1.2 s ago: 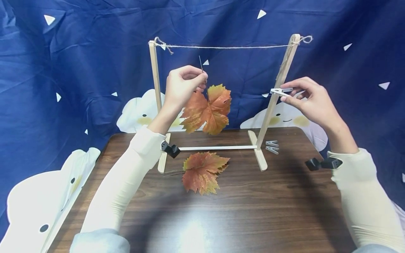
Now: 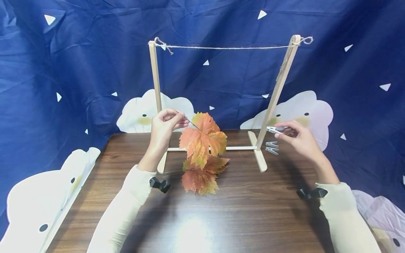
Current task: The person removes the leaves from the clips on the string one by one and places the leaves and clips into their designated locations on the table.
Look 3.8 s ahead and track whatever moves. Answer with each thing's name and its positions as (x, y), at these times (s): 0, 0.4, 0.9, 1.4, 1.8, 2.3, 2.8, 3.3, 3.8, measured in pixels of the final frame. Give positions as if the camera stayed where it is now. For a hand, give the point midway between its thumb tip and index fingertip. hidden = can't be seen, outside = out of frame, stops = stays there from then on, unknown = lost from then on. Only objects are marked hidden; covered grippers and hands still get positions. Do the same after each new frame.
orange artificial maple leaf: (203, 139) (203, 148) (206, 159) (206, 172) (206, 174) (205, 177) stops
pale blue clothespin: (275, 130) (274, 137) (274, 146) (273, 152) (271, 155) (271, 156) stops
left hand: (187, 115) (183, 127) (186, 142) (186, 156) (183, 165) (183, 173) (179, 174) (178, 177) (180, 179)
right hand: (282, 130) (281, 138) (280, 147) (279, 155) (277, 156) stops

